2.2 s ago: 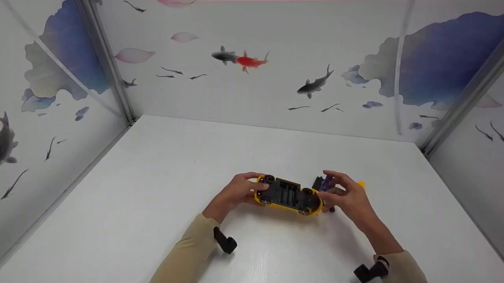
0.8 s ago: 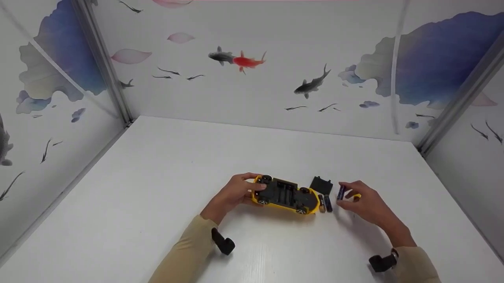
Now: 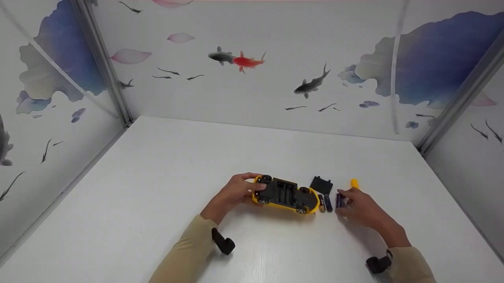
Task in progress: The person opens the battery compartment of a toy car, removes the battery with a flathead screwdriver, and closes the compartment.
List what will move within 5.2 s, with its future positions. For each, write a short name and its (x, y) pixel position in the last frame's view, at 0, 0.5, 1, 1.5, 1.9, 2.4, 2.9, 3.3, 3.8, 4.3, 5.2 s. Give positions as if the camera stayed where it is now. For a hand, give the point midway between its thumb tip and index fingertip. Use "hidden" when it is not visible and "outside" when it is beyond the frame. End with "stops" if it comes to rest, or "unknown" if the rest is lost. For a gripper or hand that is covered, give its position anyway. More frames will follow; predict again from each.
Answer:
yellow toy car: (285, 195) (285, 189) (282, 176) (282, 165) (285, 170) (286, 177) (283, 184) (277, 181) (276, 190) (275, 193) (275, 194)
black battery cover: (321, 186) (321, 186) (321, 186) (321, 186) (321, 186) (321, 186) (321, 186) (321, 186) (321, 186) (320, 184) (316, 176)
left hand: (269, 182) (267, 178) (262, 169) (263, 165) (272, 173) (278, 183) (278, 186) (271, 184) (270, 193) stops
right hand: (339, 202) (333, 192) (321, 184) (306, 170) (308, 166) (305, 168) (299, 172) (302, 172) (320, 174) (328, 180) (325, 170)

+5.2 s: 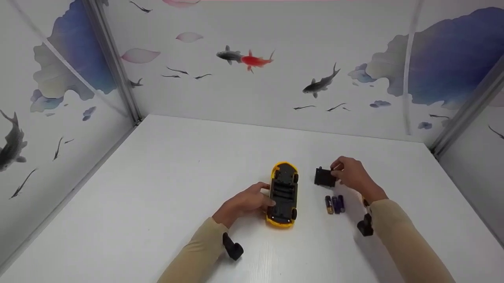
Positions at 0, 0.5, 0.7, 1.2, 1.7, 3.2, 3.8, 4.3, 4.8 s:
black battery cover: (325, 178) (313, 171) (308, 171) (297, 175) (286, 183) (282, 189) stops
right hand: (334, 171) (322, 164) (318, 164) (309, 167) (297, 175) (294, 182) stops

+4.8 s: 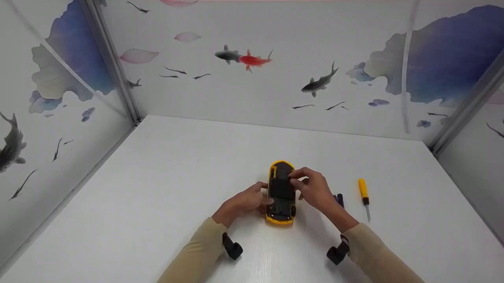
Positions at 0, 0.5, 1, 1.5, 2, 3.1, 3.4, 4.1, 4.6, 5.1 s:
yellow toy car: (281, 193) (281, 193) (281, 194) (281, 194) (281, 193) (280, 193) (279, 191) (279, 184) stops
left hand: (276, 194) (276, 194) (276, 195) (276, 194) (276, 194) (276, 190) (275, 189) (270, 180) (273, 180) (278, 180)

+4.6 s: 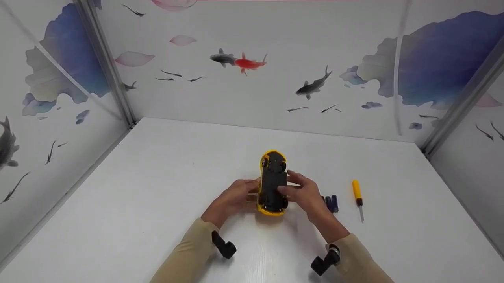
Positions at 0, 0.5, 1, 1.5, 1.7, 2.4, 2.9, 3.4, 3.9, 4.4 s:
yellow toy car: (272, 183) (273, 183) (273, 186) (269, 180) (268, 179) (269, 178) (269, 180) (263, 178) (253, 172) (243, 168)
left hand: (267, 182) (273, 182) (274, 182) (267, 173) (265, 173) (266, 177) (265, 180) (258, 175) (249, 170) (240, 166)
right hand: (286, 179) (282, 179) (278, 183) (278, 181) (278, 178) (285, 175) (287, 175) (275, 179) (266, 172) (255, 169)

